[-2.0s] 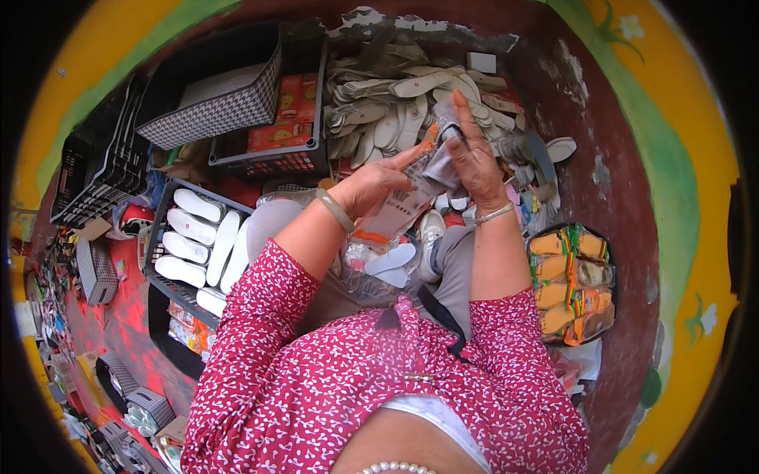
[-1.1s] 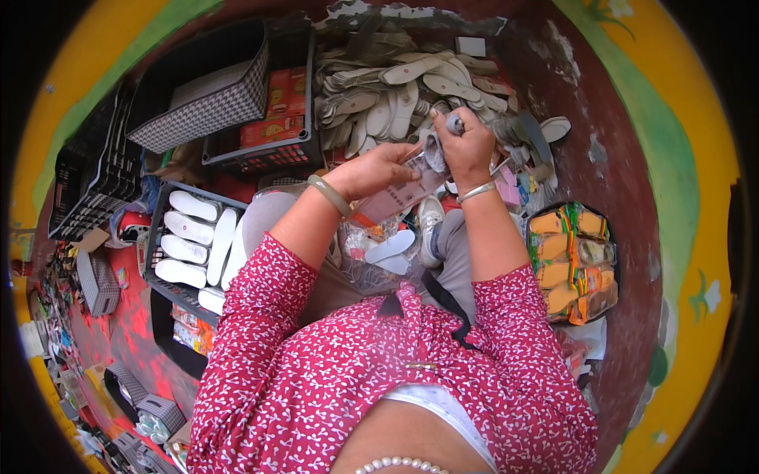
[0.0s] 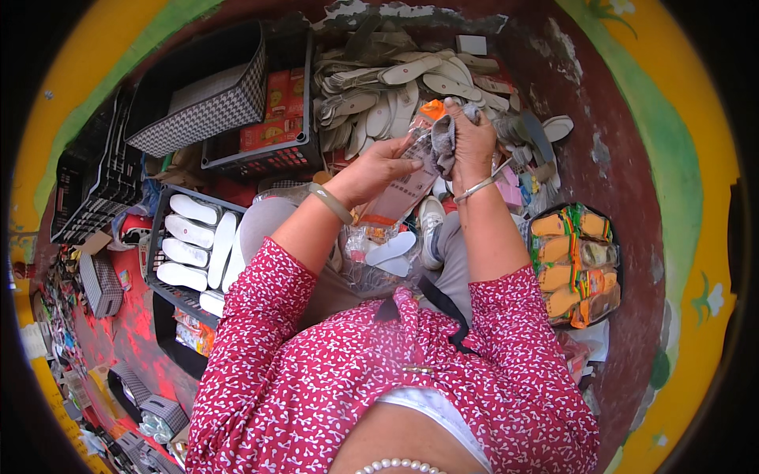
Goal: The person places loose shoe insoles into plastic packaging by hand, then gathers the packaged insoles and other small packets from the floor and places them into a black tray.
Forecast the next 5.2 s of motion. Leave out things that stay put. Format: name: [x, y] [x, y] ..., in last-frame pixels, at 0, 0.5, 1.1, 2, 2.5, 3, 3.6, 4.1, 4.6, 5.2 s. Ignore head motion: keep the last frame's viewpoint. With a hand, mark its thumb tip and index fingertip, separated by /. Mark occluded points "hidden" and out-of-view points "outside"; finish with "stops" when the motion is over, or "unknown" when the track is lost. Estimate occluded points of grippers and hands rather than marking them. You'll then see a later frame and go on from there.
insoles in orange and clear plastic package: [403, 172] [403, 178] [395, 200] [390, 148] [339, 122] [394, 157] [392, 117] [360, 113] [398, 165] [388, 191]
gray wiping cloth: [448, 136] [468, 122] [398, 168] [489, 111] [366, 147] [430, 116] [418, 129] [441, 112] [405, 115] [398, 125]
left hand: [420, 162]/[431, 151] [411, 176]/[422, 162] [398, 189]/[399, 179] [387, 127]/[396, 122] [320, 109]/[342, 103] [373, 125]/[400, 125] [360, 105]/[341, 98] [327, 91]/[364, 78] [373, 116]/[424, 123] [380, 125]/[423, 138]
right hand: [447, 100]/[450, 111] [475, 104]/[475, 113] [386, 191]/[390, 156] [535, 107]/[507, 94] [351, 188]/[345, 146] [421, 109]/[421, 100] [398, 139]/[403, 121] [439, 118]/[439, 89] [387, 126]/[404, 84] [387, 137]/[386, 114]

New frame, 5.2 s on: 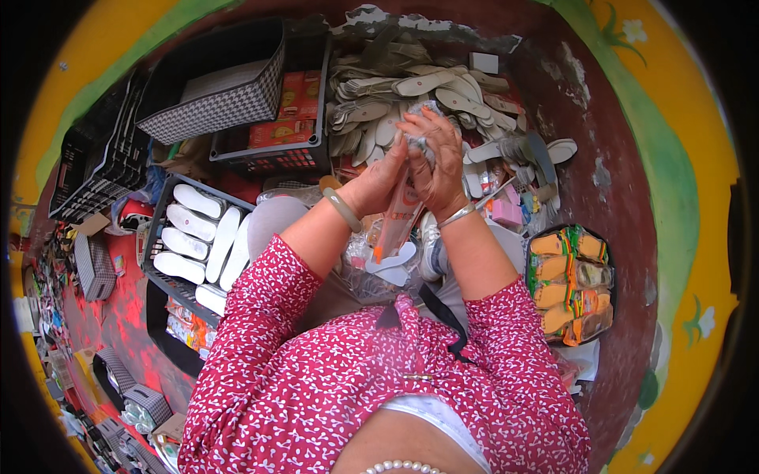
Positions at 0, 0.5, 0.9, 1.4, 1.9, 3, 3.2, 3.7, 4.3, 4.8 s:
insoles in orange and clear plastic package: [401, 199] [400, 177] [390, 188] [400, 193] [395, 185] [406, 195] [409, 192] [412, 189] [405, 144] [419, 171]
gray wiping cloth: [419, 136] [466, 138] [407, 152] [449, 139] [509, 140] [459, 134] [462, 135] [471, 131] [470, 137] [464, 140]
left hand: [401, 134]/[439, 151] [404, 146]/[422, 130] [394, 150]/[411, 129] [409, 158]/[426, 123] [399, 158]/[419, 122] [426, 177]/[435, 171] [427, 177]/[434, 175] [428, 176]/[434, 175] [405, 137]/[417, 129] [427, 160]/[432, 158]
right hand: [407, 147]/[407, 124] [493, 111]/[467, 114] [400, 145]/[409, 113] [433, 122]/[446, 141] [537, 117]/[518, 120] [445, 125]/[455, 128] [450, 122]/[455, 129] [463, 118]/[466, 120] [513, 115]/[469, 106] [453, 127]/[459, 122]

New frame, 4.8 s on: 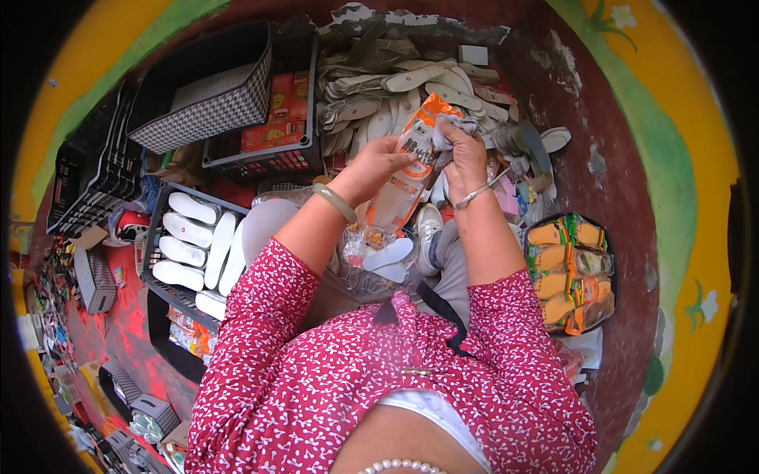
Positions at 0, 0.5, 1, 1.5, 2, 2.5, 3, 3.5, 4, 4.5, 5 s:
insoles in orange and clear plastic package: [409, 166] [393, 140] [365, 117] [345, 109] [308, 98] [394, 115] [389, 126] [357, 120] [401, 164] [386, 154] [372, 155]
gray wiping cloth: [453, 133] [494, 126] [382, 155] [379, 156] [412, 160] [418, 143] [410, 150] [399, 170] [421, 174] [469, 148] [415, 134]
left hand: [416, 154]/[422, 152] [388, 131]/[400, 124] [346, 113]/[369, 112] [347, 109]/[359, 107] [305, 95]/[317, 81] [394, 130]/[408, 126] [380, 115]/[389, 114] [341, 100]/[350, 90] [396, 144]/[388, 101] [384, 165]/[383, 160] [381, 123]/[383, 119]
right hand: [441, 120]/[448, 115] [525, 109]/[516, 107] [359, 173]/[361, 131] [365, 187]/[352, 145] [409, 141]/[404, 135] [458, 115]/[416, 106] [406, 133]/[402, 123] [390, 159]/[384, 151] [427, 170]/[424, 163] [470, 137]/[467, 131] [442, 120]/[423, 107]

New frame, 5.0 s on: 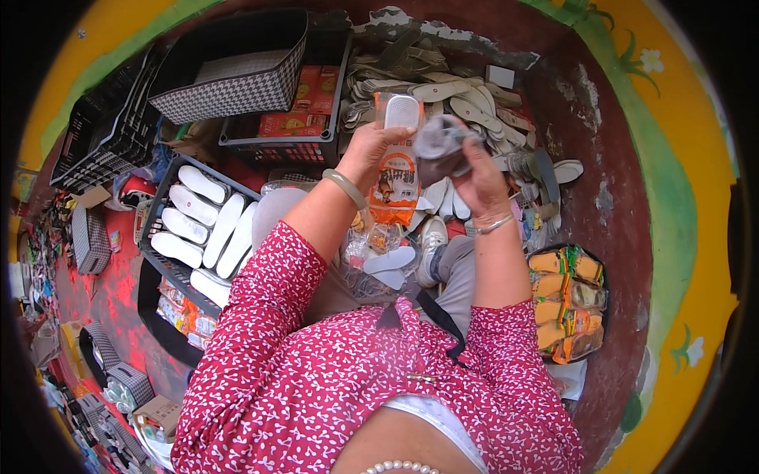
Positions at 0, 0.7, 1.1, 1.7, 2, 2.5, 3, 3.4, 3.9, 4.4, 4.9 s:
insoles in orange and clear plastic package: [396, 160] [418, 178] [419, 195] [405, 197] [402, 198] [405, 202] [410, 180] [412, 196] [409, 173] [401, 143] [420, 169]
gray wiping cloth: [441, 147] [445, 168] [458, 161] [470, 148] [451, 161] [450, 146] [486, 143] [450, 139] [407, 142] [476, 168] [468, 177]
left hand: [410, 131]/[412, 127] [435, 156]/[444, 153] [438, 174]/[444, 171] [423, 186]/[422, 181] [421, 186]/[419, 181] [427, 185]/[426, 184] [423, 158]/[431, 151] [426, 172]/[436, 166] [394, 118]/[419, 123] [385, 101]/[413, 98] [421, 132]/[410, 106]
right hand: [470, 138]/[453, 121] [455, 138]/[467, 120] [480, 142]/[484, 138] [513, 130]/[483, 116] [463, 153]/[447, 135] [444, 143]/[453, 135] [497, 141]/[491, 120] [461, 130]/[466, 125] [417, 164]/[409, 140] [487, 142]/[477, 145] [466, 147]/[460, 150]

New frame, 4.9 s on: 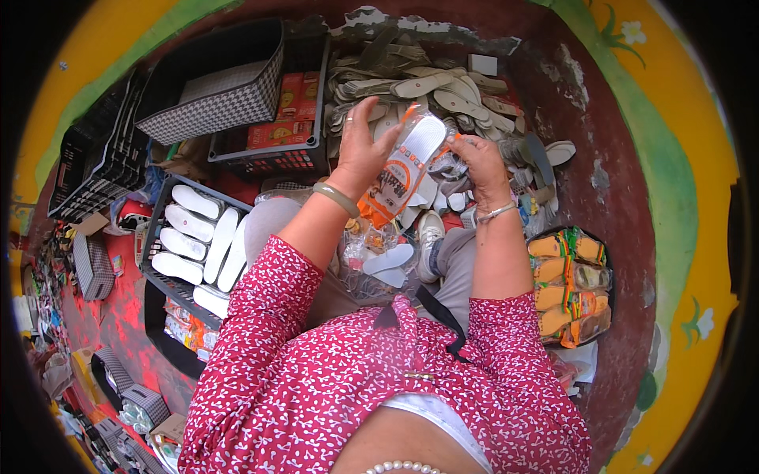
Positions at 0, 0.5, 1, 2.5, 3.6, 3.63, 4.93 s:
insoles in orange and clear plastic package: [406, 166] [398, 168] [390, 168] [351, 130] [234, 220] [235, 221] [137, 303]
gray wiping cloth: [455, 168] [471, 140] [393, 129] [410, 209] [382, 188] [387, 179] [282, 249]
left hand: [402, 128]/[390, 104] [393, 122]/[419, 122] [373, 112]/[408, 111] [311, 89]/[349, 72] [220, 227]/[222, 212] [220, 230]/[221, 214] [141, 313]/[132, 307]
right hand: [449, 139]/[444, 142] [500, 121]/[476, 113] [401, 160]/[391, 128] [397, 173]/[383, 175] [364, 163]/[361, 170] [374, 147]/[367, 154] [278, 250]/[261, 232]

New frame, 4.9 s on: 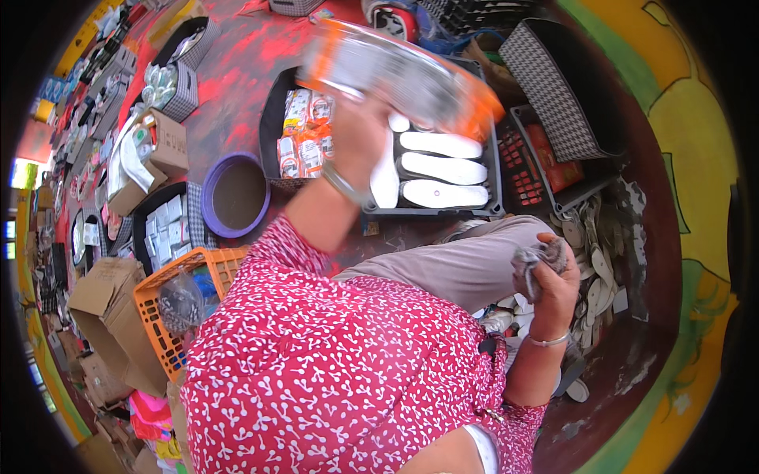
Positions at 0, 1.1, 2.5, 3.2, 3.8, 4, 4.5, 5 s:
insoles in orange and clear plastic package: [397, 81] [325, 116] hidden hidden hidden hidden hidden hidden
gray wiping cloth: [537, 263] [521, 284] [530, 345] [591, 298] [607, 302] [609, 305] [609, 302] [614, 295]
bundle of white insoles with barcode label: hidden hidden [580, 275] [580, 275] [577, 273] [583, 263] [602, 268] [602, 268]
left hand: [387, 89]/[384, 71] [343, 142]/[341, 135] [448, 104]/[450, 110] [607, 294]/[603, 298] [611, 299]/[606, 304] [612, 302]/[606, 307] [612, 301]/[606, 308] [617, 295]/[609, 303]
right hand: [537, 262]/[542, 236] [520, 280]/[527, 257] [553, 324]/[538, 323] [592, 330]/[589, 311] [579, 268]/[575, 277] [571, 259]/[568, 267] [573, 276]/[576, 275] [579, 277]/[580, 278]

